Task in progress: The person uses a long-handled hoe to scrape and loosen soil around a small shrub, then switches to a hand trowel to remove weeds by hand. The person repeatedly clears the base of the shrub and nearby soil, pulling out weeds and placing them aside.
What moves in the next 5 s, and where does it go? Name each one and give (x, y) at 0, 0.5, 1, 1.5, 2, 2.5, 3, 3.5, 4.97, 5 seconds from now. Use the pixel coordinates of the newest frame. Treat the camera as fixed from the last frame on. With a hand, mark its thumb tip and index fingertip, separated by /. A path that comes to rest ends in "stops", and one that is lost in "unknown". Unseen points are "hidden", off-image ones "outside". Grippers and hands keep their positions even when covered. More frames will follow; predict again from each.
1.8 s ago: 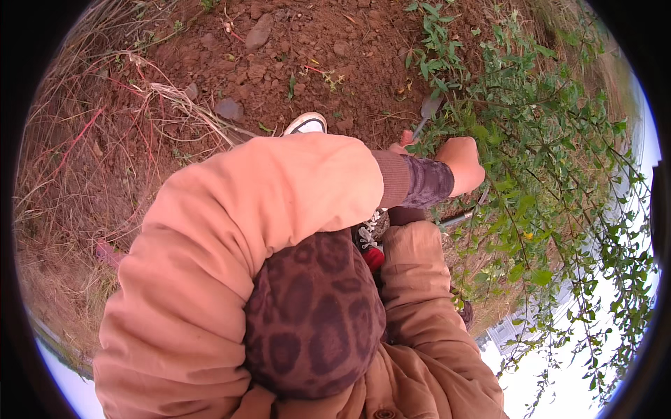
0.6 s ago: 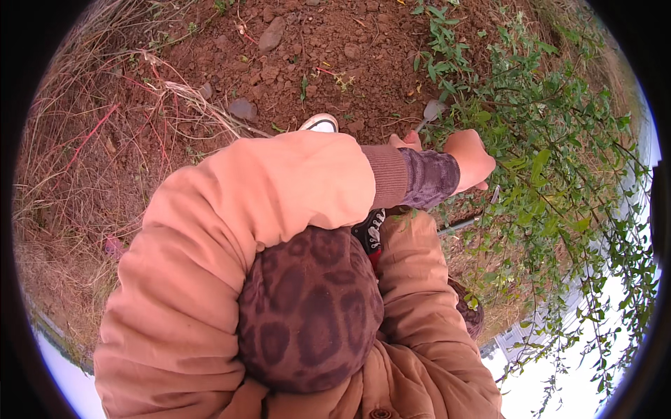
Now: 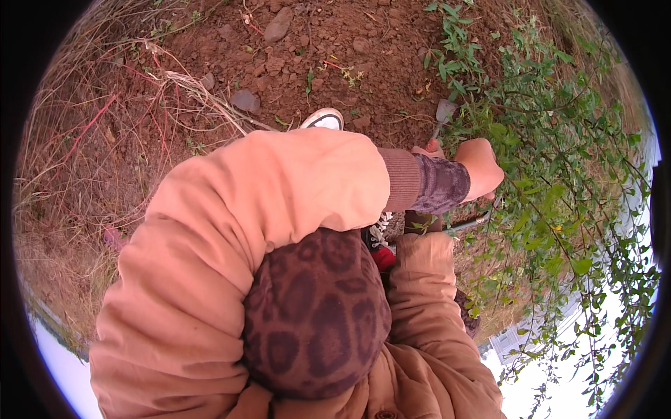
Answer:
metal hand trowel with red handle: (438, 127) (440, 116) (427, 128) (432, 139) (433, 128) (416, 124) (428, 101) (416, 123) stops
left hand: (493, 174)/(487, 179) (482, 164)/(476, 167) (404, 139)/(402, 138) (414, 156)/(408, 158) (441, 162)/(435, 176) (431, 170)/(412, 168) (426, 161)/(419, 162) (424, 174)/(409, 168) (431, 172)/(409, 165) (433, 171)/(408, 160)
right hand: (414, 145)/(421, 150) (420, 136)/(418, 141) (394, 140)/(409, 139) (412, 159)/(414, 150) (432, 149)/(424, 135) (425, 146)/(420, 139) (427, 139)/(416, 132) (428, 149)/(415, 143) (421, 148)/(418, 149) (422, 147)/(420, 148)

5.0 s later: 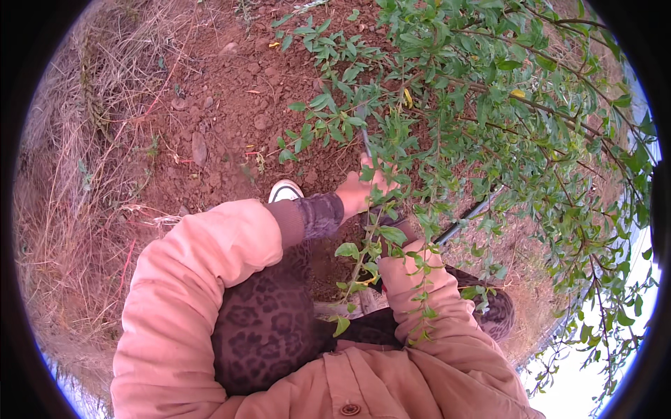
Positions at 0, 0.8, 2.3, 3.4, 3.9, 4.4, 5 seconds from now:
metal hand trowel with red handle: (366, 139) (358, 137) (373, 133) (367, 113) (312, 71) (347, 138) (357, 132)
left hand: (389, 186)/(372, 184) (359, 179)/(360, 182) (357, 159)/(343, 156) (349, 91)/(347, 88) (386, 131)/(383, 89) (400, 166)/(402, 124) (419, 177)/(422, 138)
right hand: (386, 159)/(388, 159) (374, 153)/(380, 153) (370, 161)/(373, 160) (352, 131)/(363, 132) (334, 128)/(347, 124) (334, 189)/(344, 177) (349, 156)/(358, 160)

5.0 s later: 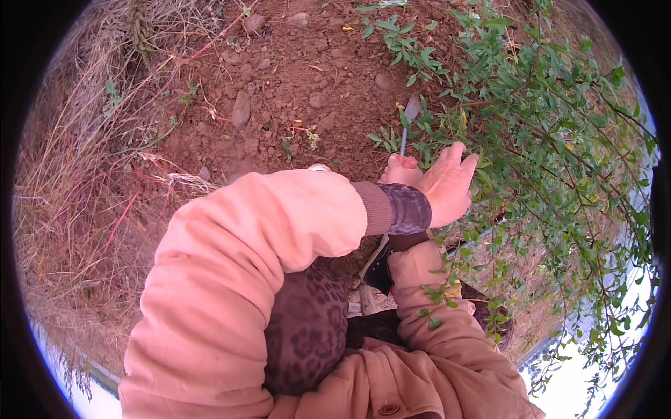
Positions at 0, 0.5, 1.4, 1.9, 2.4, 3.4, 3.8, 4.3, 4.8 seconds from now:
metal hand trowel with red handle: (405, 135) (412, 136) (415, 143) (406, 126) (380, 95) (415, 108) (399, 119) (409, 128) (410, 118)
left hand: (463, 191)/(472, 157) (464, 182)/(469, 151) (464, 178)/(467, 148) (464, 171)/(466, 142) (468, 171)/(471, 144) (470, 154)/(473, 133) (466, 162)/(469, 141) (473, 170)/(477, 149) (466, 166)/(468, 146)
right hand: (391, 156)/(400, 162) (402, 156)/(409, 160) (414, 152)/(417, 154) (399, 146)/(404, 150) (391, 138)/(382, 145) (412, 125)/(415, 134) (406, 148)/(407, 157) (407, 150)/(406, 158) (406, 140)/(404, 147)

